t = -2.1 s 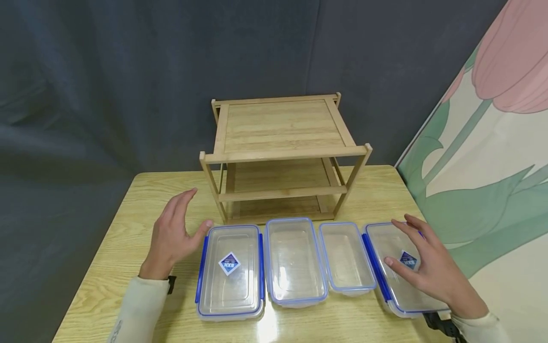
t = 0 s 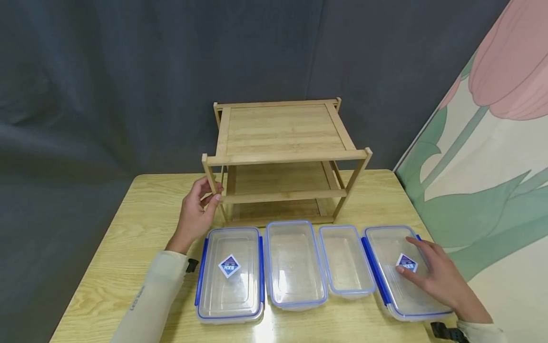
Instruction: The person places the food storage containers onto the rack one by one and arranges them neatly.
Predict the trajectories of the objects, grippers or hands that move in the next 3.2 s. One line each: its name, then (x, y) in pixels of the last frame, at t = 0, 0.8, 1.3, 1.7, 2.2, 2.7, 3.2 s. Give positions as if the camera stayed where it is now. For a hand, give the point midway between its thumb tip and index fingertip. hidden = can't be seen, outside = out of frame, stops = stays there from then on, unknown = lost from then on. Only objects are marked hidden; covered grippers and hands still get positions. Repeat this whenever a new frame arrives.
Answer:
large clear container with dark blue clips and label: (405, 272) (409, 274) (410, 272) (411, 268) (417, 262) (420, 252) (417, 244)
right hand: (408, 253) (413, 249) (417, 249) (419, 244) (427, 236) (433, 226) (433, 216)

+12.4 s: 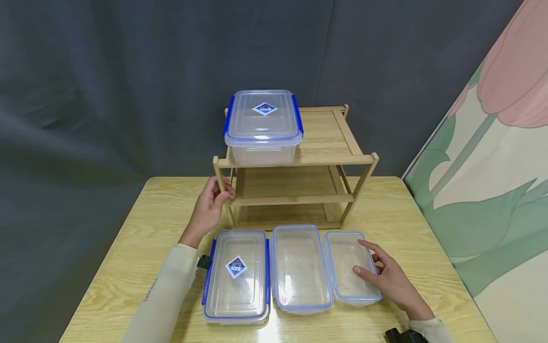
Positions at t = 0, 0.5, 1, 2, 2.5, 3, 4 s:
small clear container with light blue rim: (354, 268) (354, 268) (356, 267) (364, 254) (367, 245) (373, 231) (373, 186)
right hand: (363, 253) (363, 254) (366, 254) (378, 239) (382, 229) (388, 214) (391, 168)

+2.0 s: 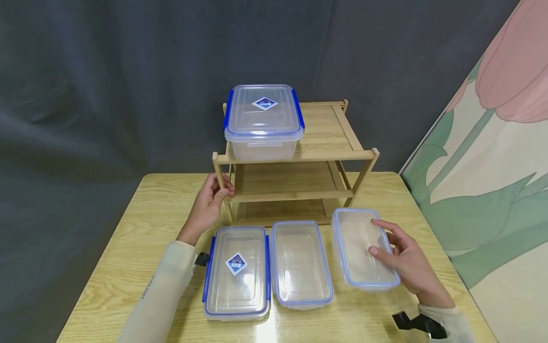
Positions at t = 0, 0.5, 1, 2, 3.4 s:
small clear container with light blue rim: (365, 250) (368, 241) (375, 227) (375, 182) (348, 121)
right hand: (377, 235) (382, 225) (389, 210) (392, 164) (367, 101)

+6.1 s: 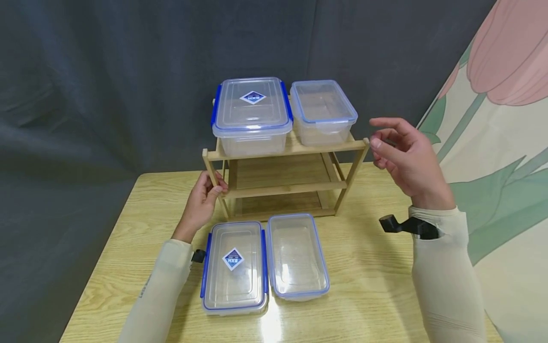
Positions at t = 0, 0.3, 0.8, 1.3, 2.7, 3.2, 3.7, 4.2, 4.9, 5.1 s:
shallow clear container with light blue rim: (297, 257) (297, 257) (297, 257) (297, 257) (297, 257) (298, 256) (299, 256) (301, 253) (301, 246) (299, 243)
right hand: (377, 133) (369, 155) (350, 189) (335, 219) (325, 262) (325, 263) (327, 262) (330, 260) (335, 255) (335, 252)

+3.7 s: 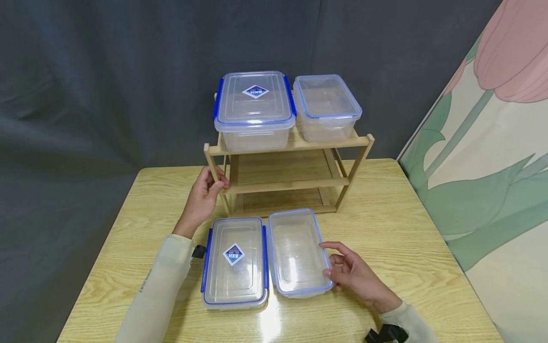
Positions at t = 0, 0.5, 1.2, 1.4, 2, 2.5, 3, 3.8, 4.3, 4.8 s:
shallow clear container with light blue rim: (300, 252) (302, 250) (302, 243) (301, 240) (295, 226) (281, 212) (273, 200) (269, 190) (268, 182) (267, 178)
right hand: (328, 259) (331, 257) (337, 252) (336, 249) (332, 234) (318, 218) (309, 202) (302, 197) (301, 191) (297, 184)

